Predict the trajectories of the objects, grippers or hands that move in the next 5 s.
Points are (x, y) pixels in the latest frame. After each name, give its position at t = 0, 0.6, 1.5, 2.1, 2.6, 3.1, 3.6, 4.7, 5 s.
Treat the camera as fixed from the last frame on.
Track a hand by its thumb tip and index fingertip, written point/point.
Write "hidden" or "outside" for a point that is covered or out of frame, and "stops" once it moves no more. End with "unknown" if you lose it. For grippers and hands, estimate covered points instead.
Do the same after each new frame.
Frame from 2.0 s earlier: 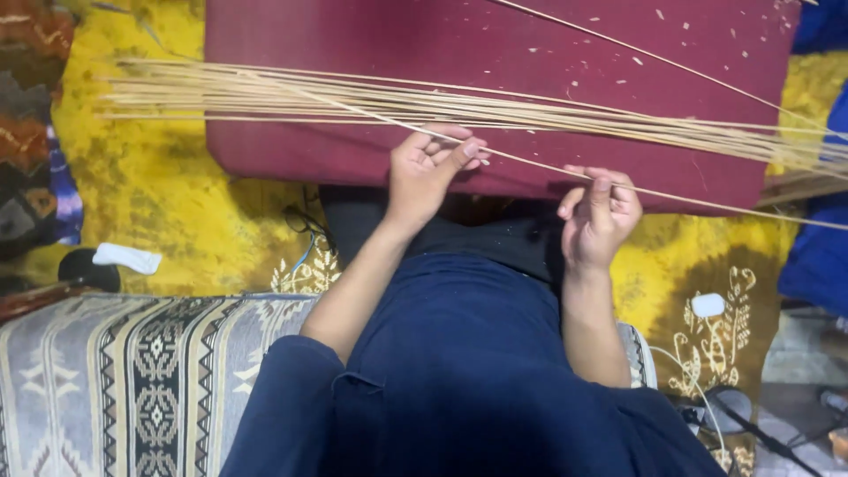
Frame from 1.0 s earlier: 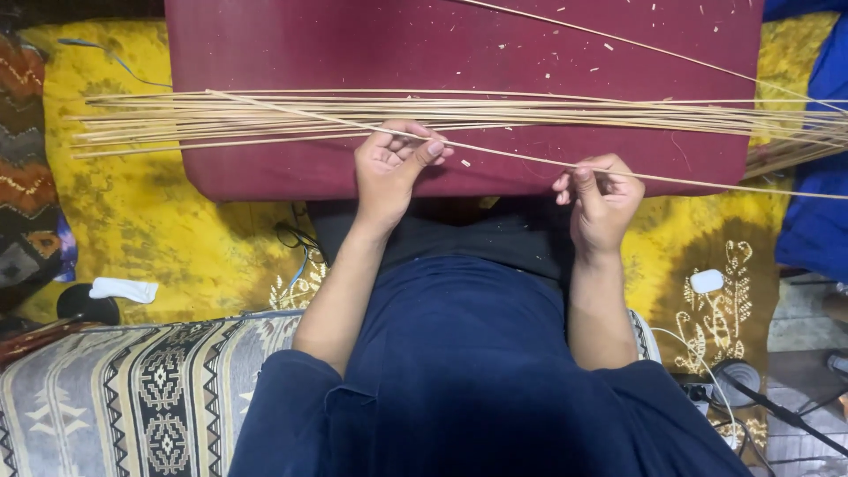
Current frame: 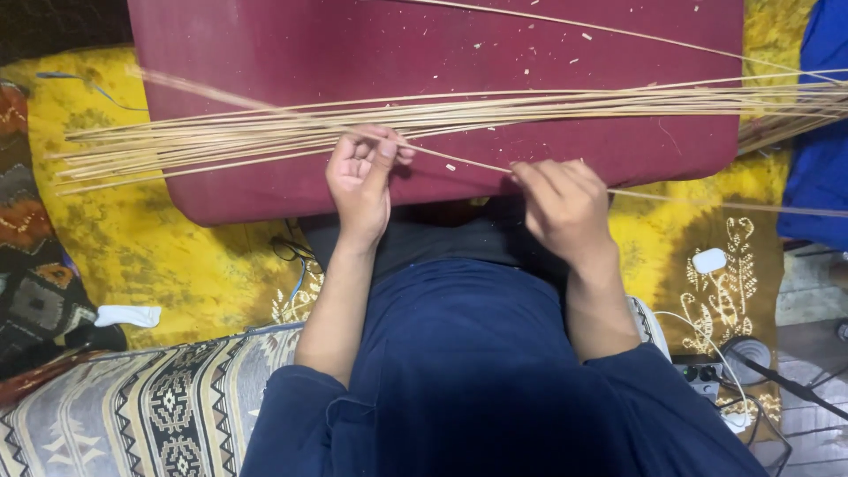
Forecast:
long thin bamboo strip: (488, 167) (459, 164) (425, 161) (421, 171) stops
left hand: (392, 140)/(384, 131) (415, 152)/(415, 140) (320, 142)/(323, 127) (330, 158)/(320, 148) (326, 159)/(325, 152) (324, 158)/(324, 147) (317, 158)/(323, 149) (324, 165)/(321, 154) (322, 164)/(322, 155)
right hand: (526, 174)/(514, 167) (485, 173)/(469, 166) (495, 177)/(483, 174) (489, 184)/(479, 184) (491, 187)/(482, 187) (489, 186)/(481, 186) (487, 186)/(477, 188) (491, 180)/(485, 182) (491, 181)/(484, 182)

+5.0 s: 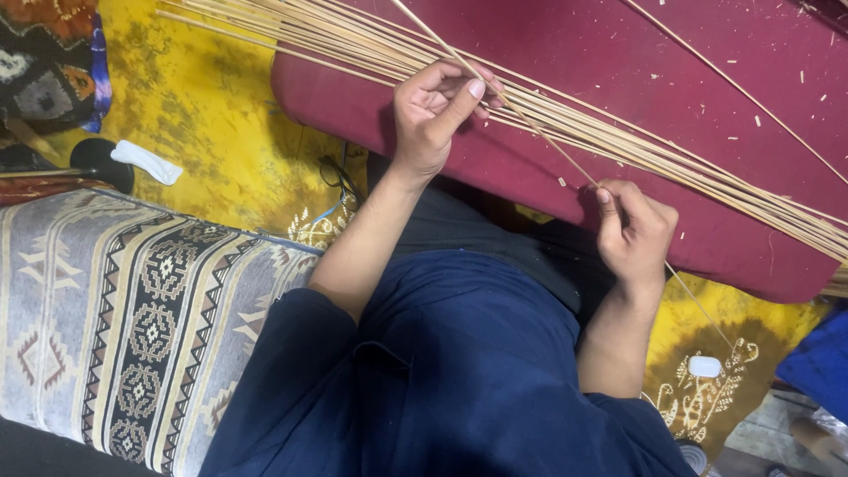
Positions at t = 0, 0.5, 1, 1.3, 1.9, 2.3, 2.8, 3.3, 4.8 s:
left hand: (479, 90)/(485, 82) (475, 97)/(477, 86) (472, 96)/(474, 88) (463, 86)/(469, 77) (479, 99)/(484, 66) (482, 98)/(485, 70) (480, 97)/(490, 76) (479, 97)/(490, 80) (478, 97)/(486, 83)

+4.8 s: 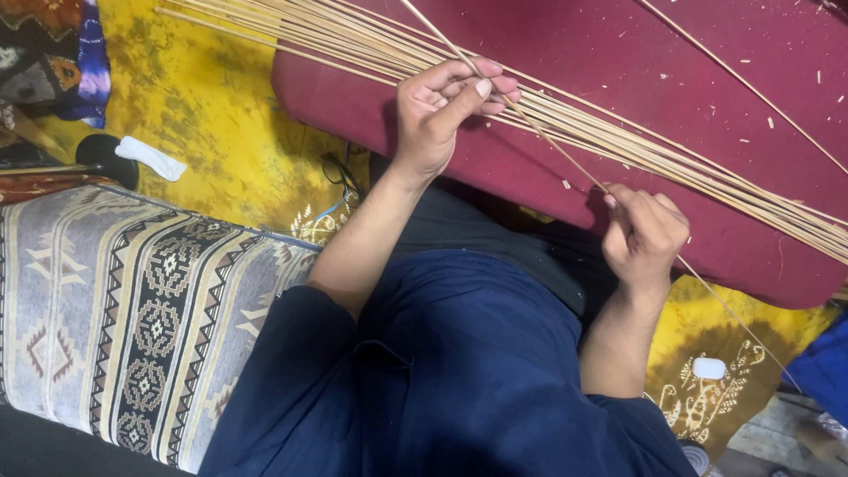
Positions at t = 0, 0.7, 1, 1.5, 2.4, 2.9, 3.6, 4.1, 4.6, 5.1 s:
left hand: (487, 88)/(495, 73) (485, 86)/(496, 72) (482, 82)/(496, 68) (483, 82)/(497, 68) (488, 81)/(502, 71) (491, 85)/(502, 71) (488, 83)/(494, 47) (483, 71)/(487, 37) (495, 80)/outside (530, 106)/(517, 77)
right hand: (615, 198)/(607, 191) (616, 201)/(608, 191) (618, 200)/(608, 190) (619, 197)/(609, 188) (636, 217)/(620, 201) (638, 218)/(622, 204) (639, 223)/(625, 208) (657, 237)/(642, 224) (664, 236)/(650, 220) (664, 228)/(652, 216)

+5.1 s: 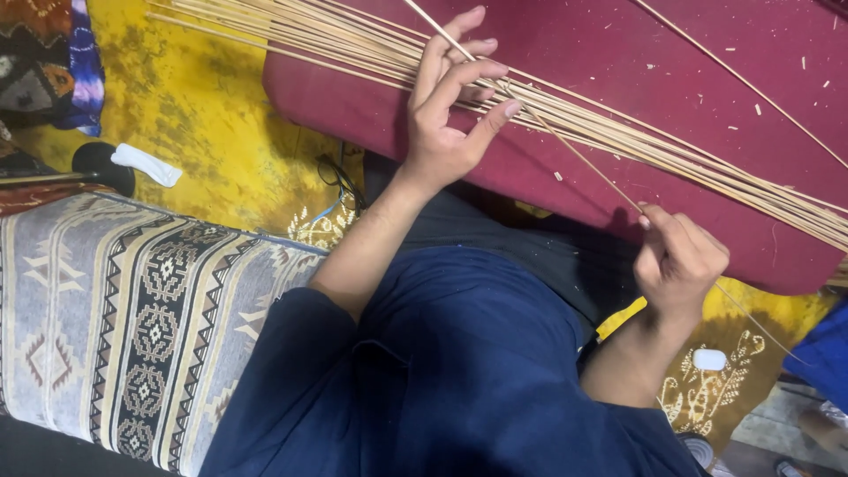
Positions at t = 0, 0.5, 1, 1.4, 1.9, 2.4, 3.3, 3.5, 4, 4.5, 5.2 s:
long thin bamboo strip: (556, 135) (552, 141) (539, 134) (542, 138) (535, 140) (530, 138) (524, 141) (528, 138) (529, 140) (525, 142) (532, 139)
left hand: (520, 103)/(507, 74) (512, 94)/(510, 90) (450, 62)/(428, 19) (499, 99)/(462, 49) (501, 112)/(515, 100) (496, 101)/(507, 94) (481, 88)/(496, 99) (493, 104)/(499, 89) (490, 101)/(498, 96) (486, 95)/(495, 102) (495, 104)/(504, 96)
right hand: (657, 221)/(644, 209) (581, 179)/(587, 165) (574, 174)/(572, 162) (572, 175)/(570, 168) (561, 177)/(559, 166) (553, 171)/(551, 160) (545, 170)/(544, 164) (552, 170)/(549, 159) (551, 172)/(549, 161) (545, 174)/(544, 165) (554, 171)/(553, 163)

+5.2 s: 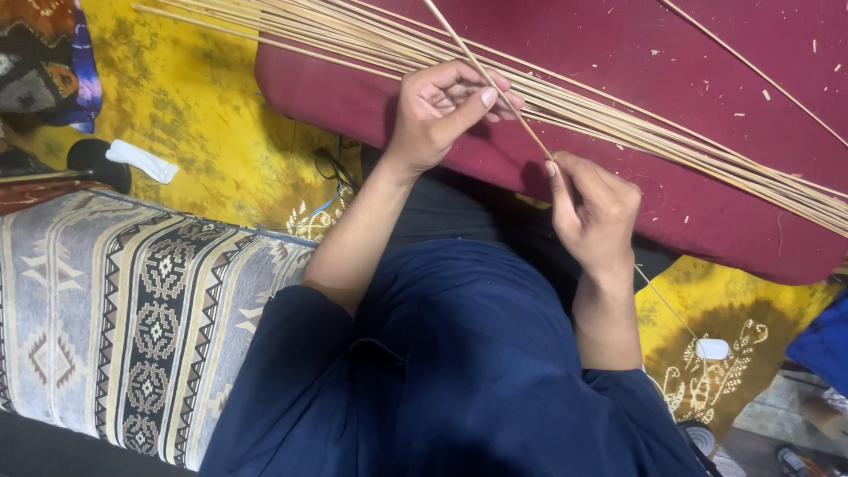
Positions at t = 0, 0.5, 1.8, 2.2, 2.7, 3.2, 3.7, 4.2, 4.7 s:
left hand: (492, 97)/(502, 88) (488, 95)/(496, 94) (493, 99)/(507, 91) (490, 99)/(504, 91) (505, 116)/(511, 108) (493, 93)/(505, 84) (509, 99)/(512, 95) (514, 106)/(518, 101) (507, 99)/(513, 95)
right hand: (553, 166)/(552, 157) (550, 168)/(548, 158) (548, 173)/(542, 167) (545, 183)/(541, 178) (545, 182)/(545, 172) (548, 137)/(540, 133) (533, 135)/(524, 128) (531, 139)/(526, 141) (528, 133)/(523, 133)

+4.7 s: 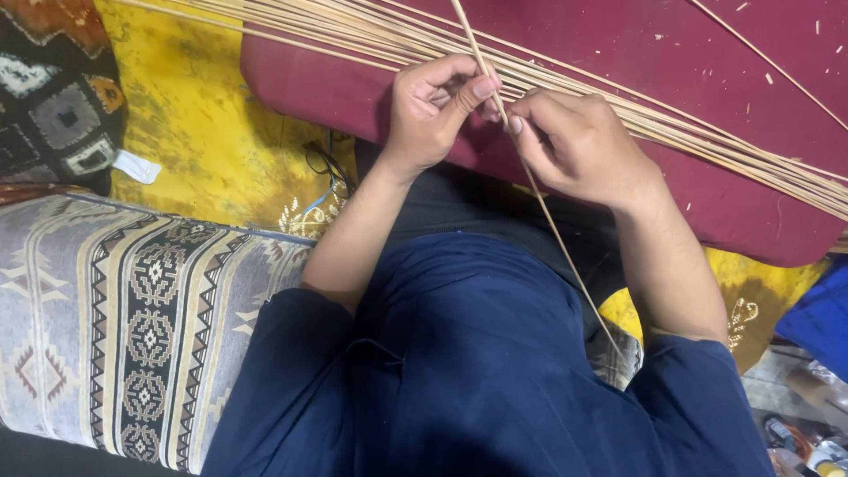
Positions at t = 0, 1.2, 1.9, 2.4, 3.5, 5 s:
long thin bamboo strip: (505, 121) (517, 120) (526, 118) (530, 119) (526, 118) (532, 103)
left hand: (494, 89)/(500, 85) (498, 83)/(501, 85) (509, 92)/(510, 87) (511, 97)/(513, 93) (496, 82)/(502, 75) (522, 105)/(530, 97)
right hand: (516, 123)/(511, 124) (528, 120)/(517, 120) (541, 129)/(529, 130) (544, 129)/(540, 133) (535, 126)/(525, 120) (544, 120)/(547, 119)

